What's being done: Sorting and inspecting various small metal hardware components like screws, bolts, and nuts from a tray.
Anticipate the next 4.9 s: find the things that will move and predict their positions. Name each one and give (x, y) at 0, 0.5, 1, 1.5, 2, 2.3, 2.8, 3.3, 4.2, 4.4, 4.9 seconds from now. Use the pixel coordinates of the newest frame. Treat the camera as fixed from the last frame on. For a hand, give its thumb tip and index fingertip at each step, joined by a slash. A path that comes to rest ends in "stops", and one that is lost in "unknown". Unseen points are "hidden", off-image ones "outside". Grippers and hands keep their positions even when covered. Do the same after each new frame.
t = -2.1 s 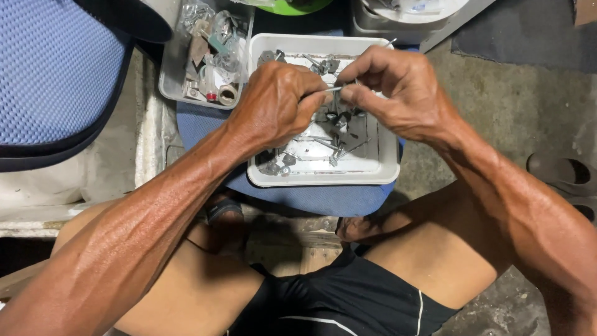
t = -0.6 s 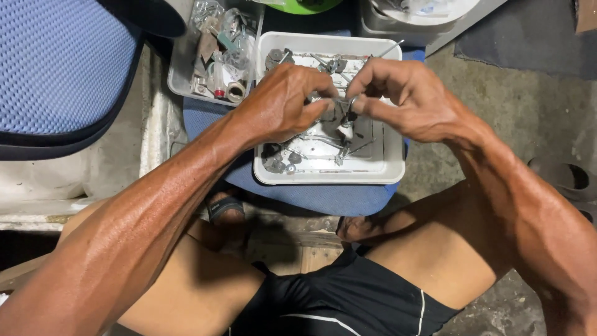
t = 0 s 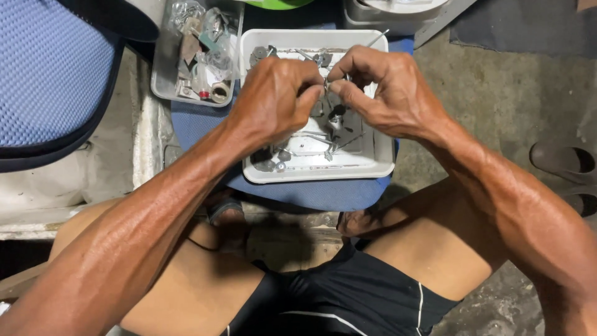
left hand: (316, 84)/(318, 97) (304, 104)/(297, 109) (291, 76)/(289, 88) (315, 88)/(314, 101) (310, 87)/(312, 101) (321, 84)/(318, 89) (297, 80)/(292, 83) (325, 95)/(323, 71) (340, 86)/(334, 89) (350, 92)/(353, 86) (326, 91)/(315, 94)
right hand: (335, 81)/(333, 81) (345, 86)/(344, 84) (326, 123)/(330, 114) (343, 85)/(341, 71) (336, 85)/(334, 84) (346, 79)/(348, 80) (345, 107)/(356, 93) (361, 94)/(365, 84) (365, 84)/(362, 85) (353, 86)/(355, 90) (347, 96)/(364, 104)

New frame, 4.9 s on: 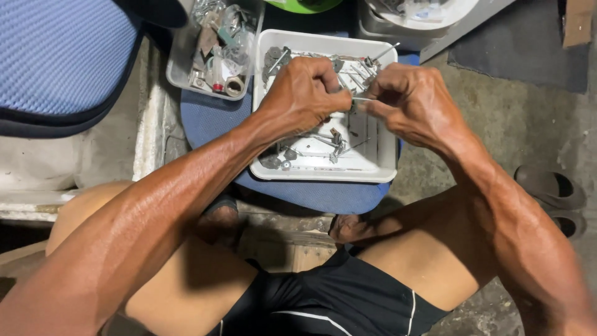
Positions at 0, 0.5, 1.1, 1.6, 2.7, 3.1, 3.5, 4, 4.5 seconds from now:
silver roofing nail: hidden hidden (360, 92) (356, 102) (363, 89) (369, 98) (344, 129) stops
silver roofing nail: hidden hidden hidden hidden hidden hidden (367, 91) (356, 102) (359, 102)
left hand: (342, 95)/(332, 97) (326, 63)/(321, 72) (343, 88)/(342, 96) (342, 98)/(339, 110) (372, 102)/(369, 89) (329, 99)/(332, 103) (330, 77)/(331, 85) (342, 101)/(339, 100) (341, 98)/(334, 116)
right hand: (361, 102)/(377, 111) (357, 109)/(357, 99) (370, 95)/(374, 86) (372, 103)/(374, 101) (365, 105)/(372, 95) (384, 97)/(383, 88) (375, 100)/(371, 84) (372, 109)/(370, 101) (361, 108)/(361, 87)

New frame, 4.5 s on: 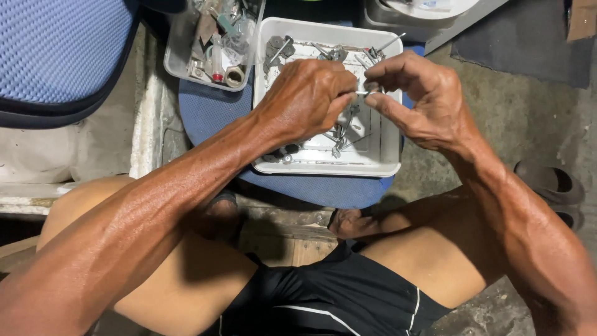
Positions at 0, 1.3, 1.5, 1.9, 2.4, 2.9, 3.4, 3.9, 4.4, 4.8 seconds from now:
silver roofing nail: (365, 92) (373, 83) hidden hidden hidden hidden hidden hidden hidden hidden
silver roofing nail: hidden hidden hidden hidden hidden (385, 66) (363, 66) (364, 91) hidden hidden
left hand: (346, 88)/(339, 107) (325, 83)/(331, 92) (327, 77)/(325, 78) (330, 77)/(325, 88) (323, 69)/(318, 79) (360, 62)/(352, 77) (361, 78)/(368, 65) (362, 93)/(349, 88) (335, 90)/(332, 93) (343, 63)/(344, 71)
right hand: (367, 98)/(368, 76) (391, 81)/(391, 86) (382, 97)/(379, 98) (381, 74)/(385, 56) (376, 87)/(375, 65) (410, 74)/(409, 59) (378, 72)/(376, 61) (366, 96)/(366, 91) (389, 97)/(380, 90) (398, 61)/(395, 52)

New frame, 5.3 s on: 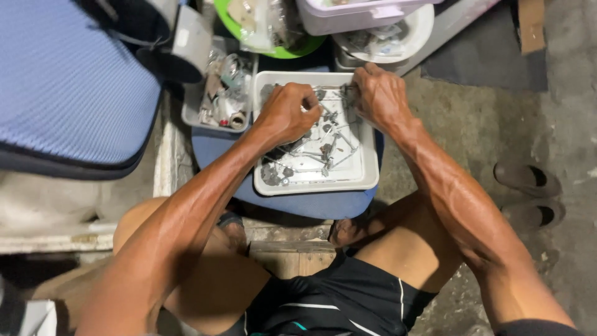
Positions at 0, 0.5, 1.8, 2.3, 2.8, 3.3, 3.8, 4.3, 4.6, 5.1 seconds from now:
long silver roofing nail: (347, 90) (334, 97) (326, 106) hidden hidden hidden hidden hidden hidden hidden
silver roofing nail: hidden hidden hidden hidden hidden (335, 105) (330, 107) (330, 103) (347, 96) hidden
left hand: (322, 109)/(317, 114) (329, 104)/(329, 90) (321, 108)/(317, 101) (300, 109)/(299, 106) (301, 125)/(307, 117) (311, 119)/(315, 108) (319, 109)/(322, 112) (335, 110)/(331, 93) (321, 106)/(312, 103) (300, 94)/(302, 96)
right hand: (359, 92)/(359, 87) (343, 99)/(345, 99) (329, 108)/(331, 99) (334, 118)/(334, 105) (337, 127)/(334, 114) (341, 112)/(337, 105) (340, 108)/(335, 97) (331, 109)/(336, 99) (351, 101)/(351, 90) (328, 103)/(326, 90)

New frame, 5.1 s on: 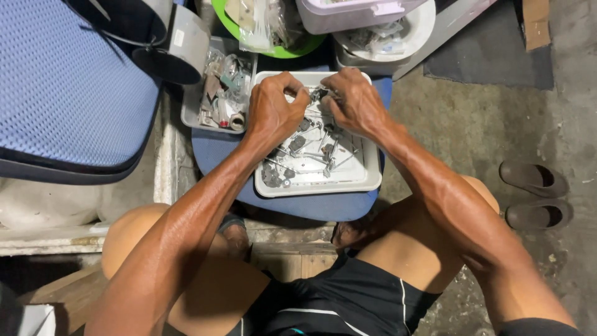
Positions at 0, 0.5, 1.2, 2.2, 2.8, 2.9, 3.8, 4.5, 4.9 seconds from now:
silver roofing nail: hidden (322, 96) (325, 104) (324, 115) (328, 112) (326, 114) hidden hidden hidden
left hand: (302, 93)/(303, 94) (311, 102)/(312, 105) (323, 100)/(319, 98) (324, 111)/(317, 111) (324, 110)/(312, 108) (313, 110)/(302, 109) (306, 105)/(313, 103) (329, 108)/(328, 98) (307, 105)/(303, 103)
right hand: (330, 102)/(328, 88) (331, 102)/(333, 93) (330, 101)/(319, 88) (324, 117)/(323, 102) (338, 117)/(337, 108) (336, 124)/(334, 112) (336, 104)/(333, 91) (327, 104)/(331, 105) (325, 114)/(328, 113)

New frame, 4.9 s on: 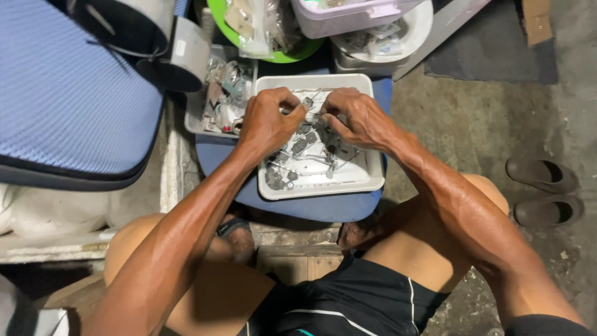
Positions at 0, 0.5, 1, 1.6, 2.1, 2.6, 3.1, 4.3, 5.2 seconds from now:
left hand: (307, 108)/(302, 106) (302, 109)/(306, 113) (305, 102)/(311, 103) (300, 111)/(309, 114) (309, 116)/(314, 114) (319, 115)/(313, 112) (306, 110)/(309, 106) (303, 106)/(310, 106) (330, 110)/(327, 102)
right hand: (325, 116)/(328, 115) (314, 112)/(312, 101) (334, 91)/(328, 87) (329, 111)/(325, 101) (320, 107)/(318, 98) (335, 98)/(334, 100) (352, 95)/(347, 88) (333, 100)/(331, 89) (328, 104)/(330, 97)

